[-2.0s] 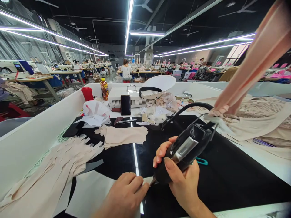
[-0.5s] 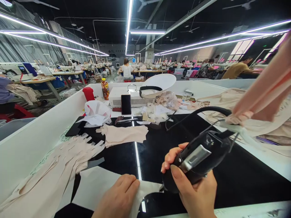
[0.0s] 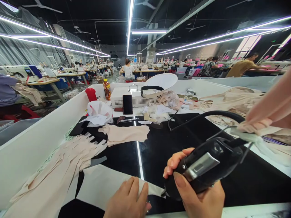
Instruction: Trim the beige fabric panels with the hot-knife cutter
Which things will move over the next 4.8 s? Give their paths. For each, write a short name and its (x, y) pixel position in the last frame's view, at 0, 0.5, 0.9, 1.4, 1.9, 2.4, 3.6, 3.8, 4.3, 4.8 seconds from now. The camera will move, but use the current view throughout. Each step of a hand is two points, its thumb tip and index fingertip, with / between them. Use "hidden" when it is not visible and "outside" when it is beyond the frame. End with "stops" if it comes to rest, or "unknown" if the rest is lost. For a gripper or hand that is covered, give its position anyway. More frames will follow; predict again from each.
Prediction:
black hot-knife cutter: (203, 167) (207, 170) (184, 153) (193, 160) (197, 163) (198, 164) (181, 153) (173, 151) (167, 149) (166, 149)
left hand: (146, 201)/(145, 184) (149, 195)/(155, 186) (147, 195)/(153, 187) (151, 210)/(154, 191) outside/(140, 190) (146, 205)/(144, 192) (147, 202)/(154, 194) (148, 201)/(155, 194) (146, 203)/(152, 194) (145, 202)/(147, 194)
right hand: (174, 166)/(184, 155) (179, 168)/(186, 155) (164, 155)/(172, 143) (171, 165)/(178, 150) (172, 168)/(180, 152) (172, 166)/(180, 151) (161, 156)/(168, 144) (156, 155)/(163, 144) (150, 152)/(158, 141) (146, 152)/(155, 143)

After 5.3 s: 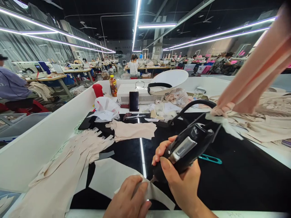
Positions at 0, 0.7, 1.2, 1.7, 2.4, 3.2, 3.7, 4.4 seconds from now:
black hot-knife cutter: (183, 150) (189, 153) (186, 152) (186, 152) (192, 155) (192, 159) (192, 159) (196, 156)
beige fabric panel: (123, 179) (122, 179) (122, 183) (124, 185) (123, 182) (124, 178) stops
left hand: (148, 199)/(147, 184) (155, 207)/(149, 186) (157, 214)/(151, 190) (159, 215)/(153, 192) (127, 182)/(139, 175) (129, 174)/(131, 165) (149, 198)/(154, 195) (146, 196)/(151, 192)
right hand: (158, 152)/(170, 143) (164, 157)/(173, 146) (163, 156)/(172, 144) (163, 154)/(171, 143) (168, 158)/(174, 145) (164, 164)/(172, 148) (165, 163)/(172, 148) (168, 160)/(174, 146)

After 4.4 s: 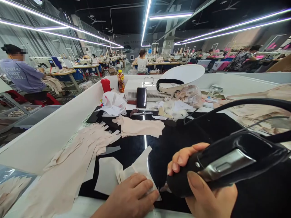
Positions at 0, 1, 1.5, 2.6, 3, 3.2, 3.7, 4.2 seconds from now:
black hot-knife cutter: (224, 165) (207, 157) (214, 163) (211, 164) (212, 164) (213, 164) (212, 164) (208, 161)
beige fabric panel: (128, 176) (131, 181) (134, 192) (138, 194) (139, 195) (139, 195) (140, 196) (143, 201)
left hand: (154, 197)/(158, 193) (157, 203)/(164, 198) (156, 209)/(164, 200) (149, 197)/(152, 186) (151, 198)/(153, 185) (150, 198)/(152, 187) (148, 199)/(156, 192) (152, 205)/(160, 194)
right hand: (186, 165)/(193, 149) (179, 158)/(188, 144) (180, 164)/(189, 149) (177, 166)/(188, 150) (177, 164)/(187, 149) (179, 165)/(188, 150) (181, 166)/(190, 151) (176, 160)/(188, 148)

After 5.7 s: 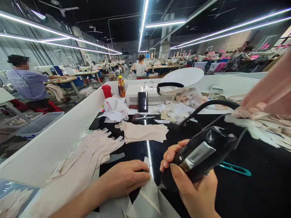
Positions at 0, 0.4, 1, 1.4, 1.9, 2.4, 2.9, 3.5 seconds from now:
black hot-knife cutter: (198, 157) (200, 158) (200, 158) (201, 155) (190, 150) (182, 145) (179, 139) (175, 137)
left hand: (147, 183)/(152, 181) (147, 182)/(150, 184) (146, 195)/(151, 187) stops
right hand: (169, 161)/(180, 148) (171, 160)/(180, 146) (170, 160)/(180, 147) (171, 158)/(181, 144) (164, 152)/(174, 143) (159, 146)/(168, 139) (156, 140)/(166, 133) (155, 139)/(165, 132)

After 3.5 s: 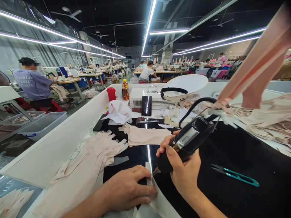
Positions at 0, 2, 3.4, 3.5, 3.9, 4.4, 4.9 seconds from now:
black hot-knife cutter: (185, 143) (256, 139) stops
beige fabric panel: (151, 206) (160, 198) (146, 136) (148, 136) (148, 138) stops
beige fabric panel: hidden hidden hidden (87, 174) (80, 184) (81, 183) (78, 185)
right hand: (165, 144)/(175, 137) (152, 180)/(151, 181) (158, 139)/(154, 134) (155, 145)/(151, 141) (145, 165)/(141, 166) (143, 173)/(140, 177) (140, 178)/(138, 183)

